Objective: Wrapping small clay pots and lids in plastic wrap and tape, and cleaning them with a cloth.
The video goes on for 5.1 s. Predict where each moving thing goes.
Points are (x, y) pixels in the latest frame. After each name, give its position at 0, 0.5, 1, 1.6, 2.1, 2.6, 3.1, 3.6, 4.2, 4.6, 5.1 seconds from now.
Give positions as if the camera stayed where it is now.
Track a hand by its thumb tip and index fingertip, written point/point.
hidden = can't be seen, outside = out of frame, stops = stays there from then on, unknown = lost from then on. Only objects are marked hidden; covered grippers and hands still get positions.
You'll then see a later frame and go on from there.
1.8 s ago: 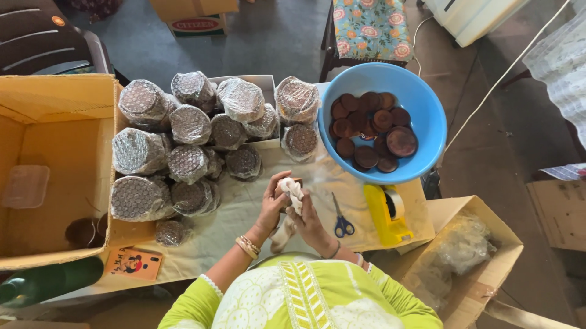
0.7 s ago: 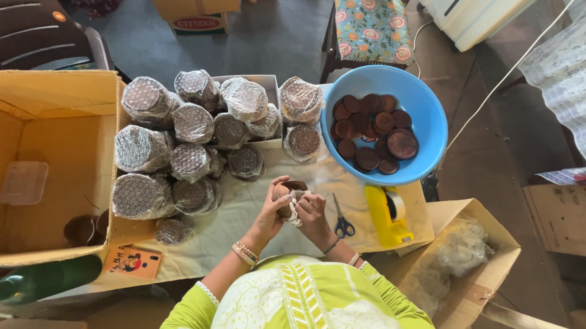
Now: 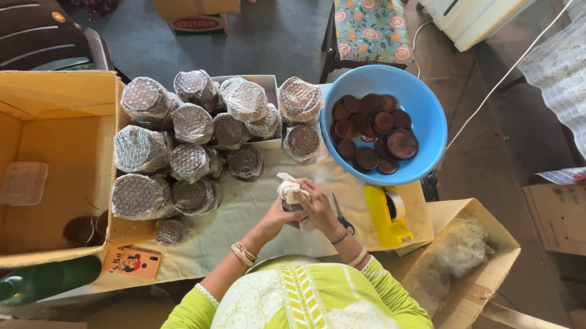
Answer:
small brown clay pot: (291, 203) (287, 204) (290, 200) (291, 182) (296, 179) (300, 190) (302, 191) (301, 186) stops
white wiping cloth: (290, 190) (301, 202) (304, 209) (297, 200) (295, 196) (316, 213) (346, 208) (345, 209) (344, 214) stops
left hand: (301, 213)/(299, 190) (294, 216)/(291, 188) (281, 194)/(292, 180) (269, 183)/(282, 178) (279, 186)/(286, 175) (286, 191)/(289, 179) (289, 191)/(288, 182) (272, 189)/(272, 182) (358, 151)/(361, 150) (370, 138)/(371, 135) (380, 170)/(396, 167)
right hand: (296, 192)/(290, 185) (301, 211)/(309, 211) (307, 195)/(299, 189) (295, 211)/(291, 198) (291, 209)/(290, 190) (321, 214)/(313, 206) (349, 207)/(355, 193) (352, 209)/(357, 192) (352, 214)/(354, 201) stops

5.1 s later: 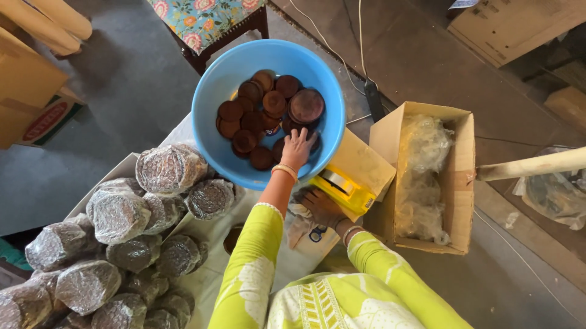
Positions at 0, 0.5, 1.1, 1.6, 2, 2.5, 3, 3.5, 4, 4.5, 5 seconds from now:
white wiping cloth: (299, 218) (300, 217) (301, 216) (304, 220) (303, 216) (305, 207) (308, 204) (287, 237) (284, 246) (323, 207) (325, 205)
round brown clay lid: hidden hidden hidden hidden hidden (279, 215) (286, 231) (280, 263) (279, 265) (238, 235) (242, 238)
round brown clay lid: hidden hidden hidden hidden hidden (279, 208) (288, 220) (275, 218) stops
left hand: (303, 146)/(315, 132) (308, 141)/(304, 139) (285, 142)/(278, 136) (289, 120)/(280, 98) (280, 145)/(276, 110) (287, 226)/(269, 193) (296, 238)/(276, 211) (293, 266)/(271, 242) (272, 259)/(264, 247) (231, 230)/(226, 224) (233, 234)/(232, 228)
right hand: (304, 214)/(296, 198) (304, 212)/(296, 194) (305, 211)/(299, 193) (305, 215)/(303, 200) (307, 208)/(304, 198) (310, 201)/(305, 191) (305, 211)/(305, 198) (284, 242)/(282, 236) (277, 255)/(276, 250) (319, 199)/(325, 184) (322, 203)/(327, 183)

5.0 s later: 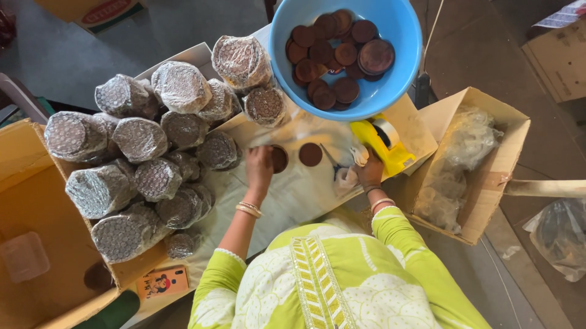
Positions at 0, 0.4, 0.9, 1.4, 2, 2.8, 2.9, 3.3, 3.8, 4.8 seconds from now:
white wiping cloth: (354, 164) (353, 167) (361, 161) (317, 159) (348, 154) (345, 157) (346, 156) (346, 159) (350, 160) (347, 166)
round brown clay lid: (310, 154) (312, 156) (313, 157) (311, 174) (270, 151) (277, 150) (277, 149) (278, 152) hidden hidden
left hand: (267, 156)/(269, 148) (314, 166)/(317, 145) (309, 158)/(308, 152) (310, 172)/(312, 167) (259, 151)/(258, 142) (280, 160)/(267, 134) (281, 161)/(267, 132) (283, 166)/(269, 135) (302, 142)/(297, 128) (352, 80)/(355, 64)
right hand: (352, 162)/(364, 145) (352, 165)/(363, 148) (359, 157)/(359, 154) (313, 155)/(315, 150) (349, 141)/(355, 136) (345, 146)/(352, 140) (345, 147)/(353, 141) (346, 149)/(352, 141) (347, 152)/(353, 143) (346, 158)/(351, 151)

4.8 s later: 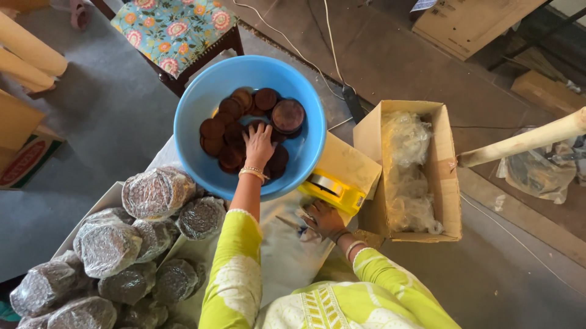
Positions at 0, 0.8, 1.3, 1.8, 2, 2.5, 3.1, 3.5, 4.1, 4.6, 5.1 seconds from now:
white wiping cloth: (309, 226) (308, 226) (308, 226) (310, 232) (311, 235) (307, 234) (309, 229) (312, 226) (245, 248) (238, 278) (287, 265)
round brown clay lid: hidden hidden hidden hidden hidden (256, 129) (257, 178) (254, 203) (248, 271) (244, 328) (220, 300)
left hand: (275, 142)/(270, 128) (280, 147)/(274, 133) (281, 147)/(276, 145) (249, 127)/(235, 108) (247, 122)/(235, 101) (257, 131)/(250, 124) (267, 178)/(265, 170) (253, 198)/(249, 188) (238, 265)/(247, 246) (251, 313)/(246, 302) (226, 294)/(212, 291)
right hand: (304, 218)/(306, 209) (303, 217)/(307, 208) (304, 217)/(307, 208) (305, 224)/(305, 214) (306, 227)/(305, 217) (302, 225)/(301, 213) (304, 219)/(304, 207) (306, 216)/(308, 206) (250, 260)/(250, 236) (235, 282)/(229, 272) (282, 261)/(276, 247)

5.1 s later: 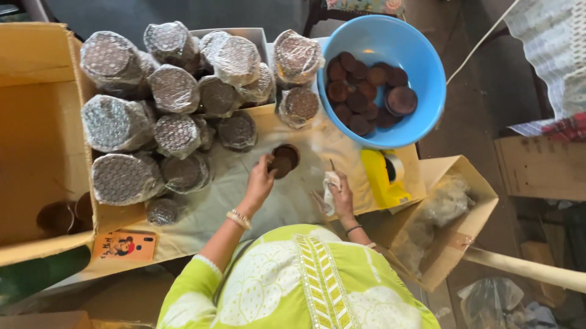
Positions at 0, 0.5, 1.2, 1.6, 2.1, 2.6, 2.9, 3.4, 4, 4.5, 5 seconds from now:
white wiping cloth: (330, 191) (349, 186) (351, 187) (353, 188) (353, 191) (352, 193) (352, 195) (353, 196) (356, 190) (337, 169) (334, 173)
round brown clay lid: (279, 165) (291, 155) stops
round brown clay lid: hidden hidden hidden hidden hidden hidden hidden (347, 74) (381, 121) (346, 160) (319, 191)
left hand: (276, 169)/(270, 157) (285, 160)/(287, 146) (292, 172)/(294, 143) (295, 173)/(293, 140) (349, 149)/(356, 139) (356, 125)/(372, 120) (361, 111)/(360, 105) (341, 85)/(341, 72) (364, 107)/(379, 116) (317, 157)/(337, 163) (317, 192)/(316, 187)
right hand: (330, 185)/(334, 172) (352, 179)/(358, 170) (349, 174)/(358, 163) (351, 177)/(359, 166) (351, 179)/(358, 168) (349, 182)/(356, 172) (348, 182)/(356, 172) (350, 184)/(357, 175) (353, 179)/(361, 168) (348, 168)/(346, 153) (331, 169)/(335, 163)

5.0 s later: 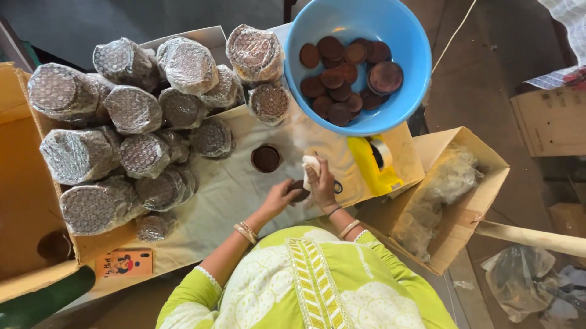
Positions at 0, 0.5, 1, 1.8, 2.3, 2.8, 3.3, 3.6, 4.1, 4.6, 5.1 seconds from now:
white wiping cloth: (310, 170) (337, 179) (338, 179) (340, 186) (342, 189) (345, 188) (343, 182) (342, 184) (340, 182) (341, 183) (342, 188)
round brown clay lid: (298, 191) (267, 157) (271, 157) (282, 155) (282, 155) (282, 155) (282, 155) (282, 155) hidden hidden hidden
round brown clay lid: hidden hidden hidden hidden hidden (349, 109) (335, 142) (293, 146) (271, 161) (274, 161) (282, 156)
left hand: (300, 191)/(299, 186) (268, 155)/(264, 143) (270, 162)/(267, 142) (309, 146)/(310, 139) (339, 117)/(349, 107) (344, 113)/(345, 102) (324, 142)/(321, 138) (282, 144)/(282, 144) (263, 156)/(261, 151) (265, 156)/(265, 149) (325, 133)/(330, 128)
right hand: (306, 167)/(311, 159) (336, 162)/(345, 156) (336, 164)/(343, 156) (339, 167)/(348, 161) (339, 171)/(346, 164) (341, 171)/(349, 163) (340, 169)/(348, 163) (341, 169)/(349, 163) (339, 169)/(347, 160) (340, 169)/(347, 162) (342, 173)/(350, 167)

